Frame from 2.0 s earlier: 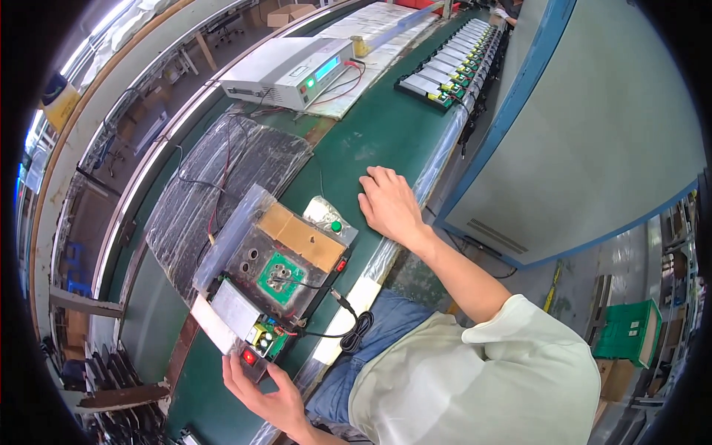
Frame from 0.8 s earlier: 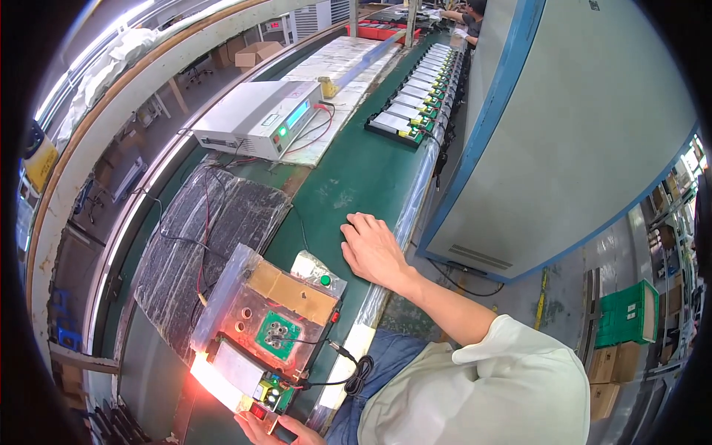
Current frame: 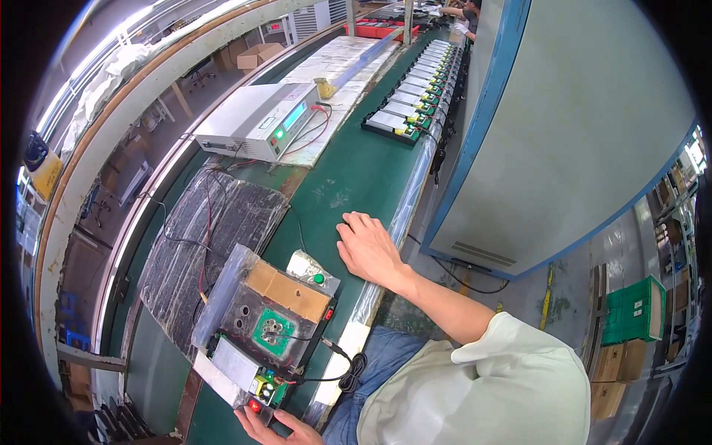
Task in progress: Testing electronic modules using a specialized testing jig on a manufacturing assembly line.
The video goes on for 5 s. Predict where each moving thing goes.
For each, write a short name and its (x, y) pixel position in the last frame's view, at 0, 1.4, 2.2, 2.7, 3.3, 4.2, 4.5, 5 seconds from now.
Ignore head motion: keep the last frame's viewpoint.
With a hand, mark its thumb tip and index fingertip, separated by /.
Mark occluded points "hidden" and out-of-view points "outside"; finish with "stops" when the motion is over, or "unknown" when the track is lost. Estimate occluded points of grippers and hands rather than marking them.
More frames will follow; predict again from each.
power supply module with silver plate and black cable: (247, 370) (247, 370) (247, 370) (247, 370) (234, 370) (305, 277) (352, 195) (361, 180)
thin black test lead: (306, 339) (307, 337) (298, 343) hidden hidden (289, 348) stops
left hand: (274, 409)/(246, 406) (356, 382)/(322, 365) (340, 388)/(323, 367) (267, 410)/(239, 404) (270, 407)/(245, 402) (273, 407)/(246, 404) (262, 434)/(230, 437) outside
right hand: (342, 244)/(343, 229) (329, 350)/(333, 338) (314, 348)/(306, 333) (254, 391)/(231, 351) (266, 395)/(236, 354) (378, 272)/(358, 223) (384, 190)/(370, 170) (366, 188)/(355, 176)

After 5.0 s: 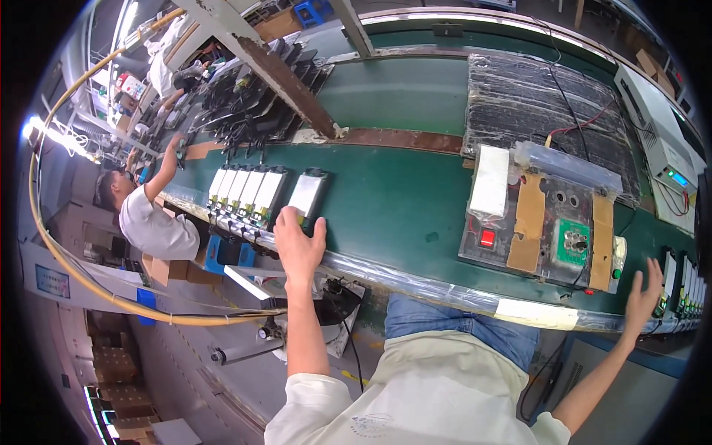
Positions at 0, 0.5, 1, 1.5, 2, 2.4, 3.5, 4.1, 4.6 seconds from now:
power supply module with silver plate and black cable: (305, 198) (461, 225) (531, 214) (529, 221) stops
thin black test lead: (581, 270) (581, 270) (581, 270) (581, 270) (581, 270) (581, 270) (558, 271) stops
left hand: (319, 223)/(296, 211) (448, 260)/(437, 194) (536, 246)/(520, 185) (499, 282)/(499, 210) (509, 272)/(473, 199) (485, 285)/(473, 245) (399, 324)/(388, 293) (456, 375)/(470, 363) (536, 328)/(530, 327)
right hand: (643, 275)/(650, 260) (625, 270)/(631, 257) (624, 268)/(629, 257) (588, 198)/(591, 175) (539, 161)/(550, 150) (574, 201)/(581, 172) (541, 300)/(539, 294) (546, 298)/(543, 287) (556, 299)/(549, 292)

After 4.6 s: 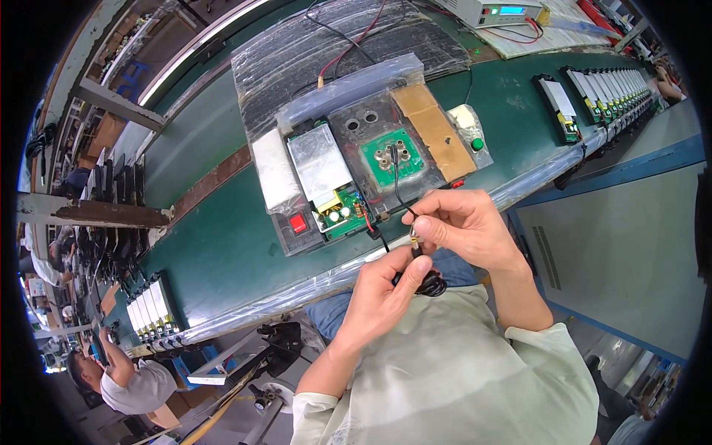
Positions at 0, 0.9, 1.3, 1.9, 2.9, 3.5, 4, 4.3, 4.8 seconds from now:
power supply module with silver plate and black cable: (557, 108) (557, 108) (557, 108) (561, 105) (578, 92) stops
left hand: (425, 258)/(426, 257) (429, 240)/(416, 246) (379, 266)/(372, 245) (252, 238)/(249, 225) (286, 248)/(269, 228) (306, 248)/(283, 221) (312, 247)/(290, 218) (311, 245)/(279, 213) (301, 248)/(270, 217)
right hand: (415, 222)/(406, 220) (417, 218)/(413, 202) (425, 158)/(415, 139) (528, 116)/(543, 107) (556, 106)/(563, 105) (499, 132)/(504, 117) stops

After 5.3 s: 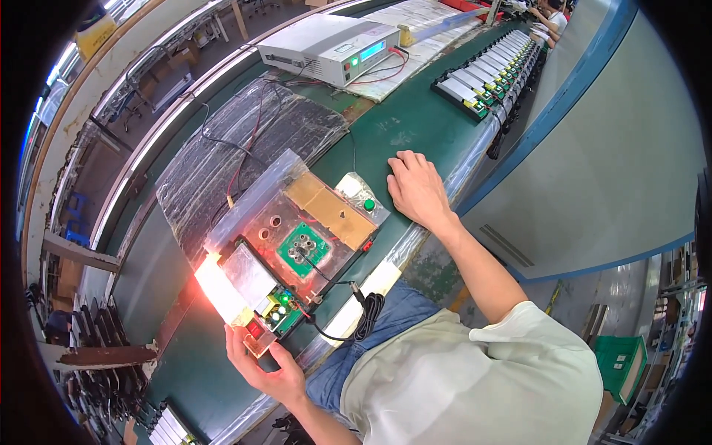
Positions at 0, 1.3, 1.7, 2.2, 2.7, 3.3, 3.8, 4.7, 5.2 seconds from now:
power supply module with silver plate and black cable: (259, 286) (259, 286) (259, 286) (259, 286) (259, 286) (293, 291) (426, 127) (424, 137) (424, 137)
power supply module with silver plate and black cable: (177, 426) (177, 426) (177, 426) (177, 426) (177, 426) (177, 426) (187, 413) (251, 283) (260, 286)
thin black test lead: (326, 277) (326, 277) (328, 276) (334, 261) (340, 247) stops
left hand: (269, 344)/(235, 328) (274, 345)/(252, 326) (371, 317)/(351, 301) (356, 309)/(345, 281) (355, 337)/(345, 316) (243, 366)/(213, 362) (210, 418)/(183, 428) (287, 287)/(231, 273) (303, 321)/(227, 306)
right hand: (393, 178)/(393, 162) (401, 179)/(398, 165) (359, 284)/(359, 275) (350, 281)/(350, 278) (334, 293)/(318, 258) (350, 314)/(304, 266) (445, 137)/(429, 114) (229, 235)/(219, 216) (234, 235)/(222, 218)

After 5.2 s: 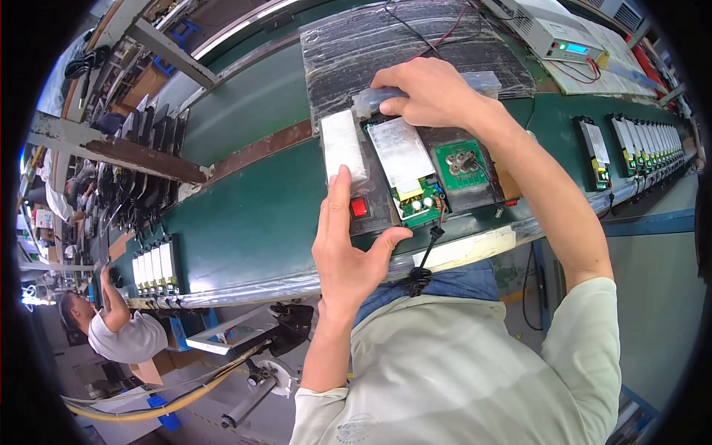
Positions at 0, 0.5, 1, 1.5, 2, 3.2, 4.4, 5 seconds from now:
power supply module with silver plate and black cable: (593, 151) (593, 151) (593, 151) (593, 151) (593, 151) (593, 151) (638, 145) (645, 144)
left hand: (410, 230)/(343, 168) (390, 233)/(346, 205) (444, 303)/(439, 277) (358, 331)/(323, 291) (345, 334)/(375, 295) (432, 264)/(432, 245) (304, 231)/(311, 235) (347, 236)/(326, 204)
right hand: (385, 108)/(379, 87) (380, 104)/(377, 78) (490, 203)/(499, 198) (479, 215)/(492, 218) (485, 214)/(481, 222) (478, 179)/(476, 160) (619, 146)/(629, 151) (543, 174)/(550, 165)

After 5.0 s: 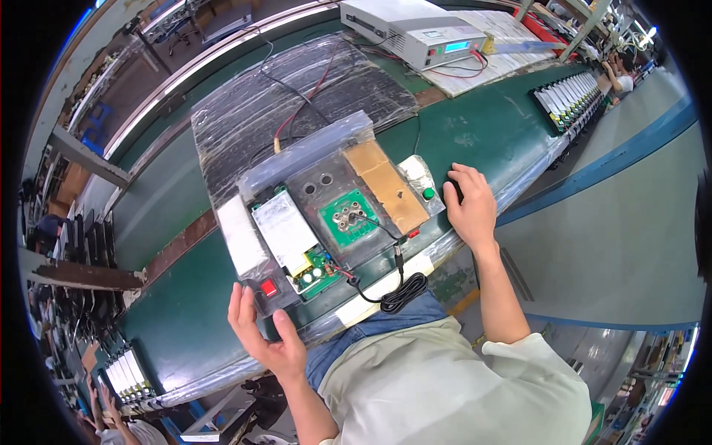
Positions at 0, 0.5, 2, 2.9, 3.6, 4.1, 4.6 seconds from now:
left hand: (273, 311)/(244, 288) (284, 307)/(259, 283) (282, 305)/(248, 287) (288, 303)/(256, 283) (286, 303)/(267, 284) (425, 286)/(406, 261) (414, 317)/(400, 272)
right hand: (447, 185)/(453, 173) (448, 185)/(453, 174) (442, 188)/(449, 177) (448, 184)/(453, 171) (416, 237)/(413, 223) (395, 244)/(405, 241) (399, 221)/(403, 204)

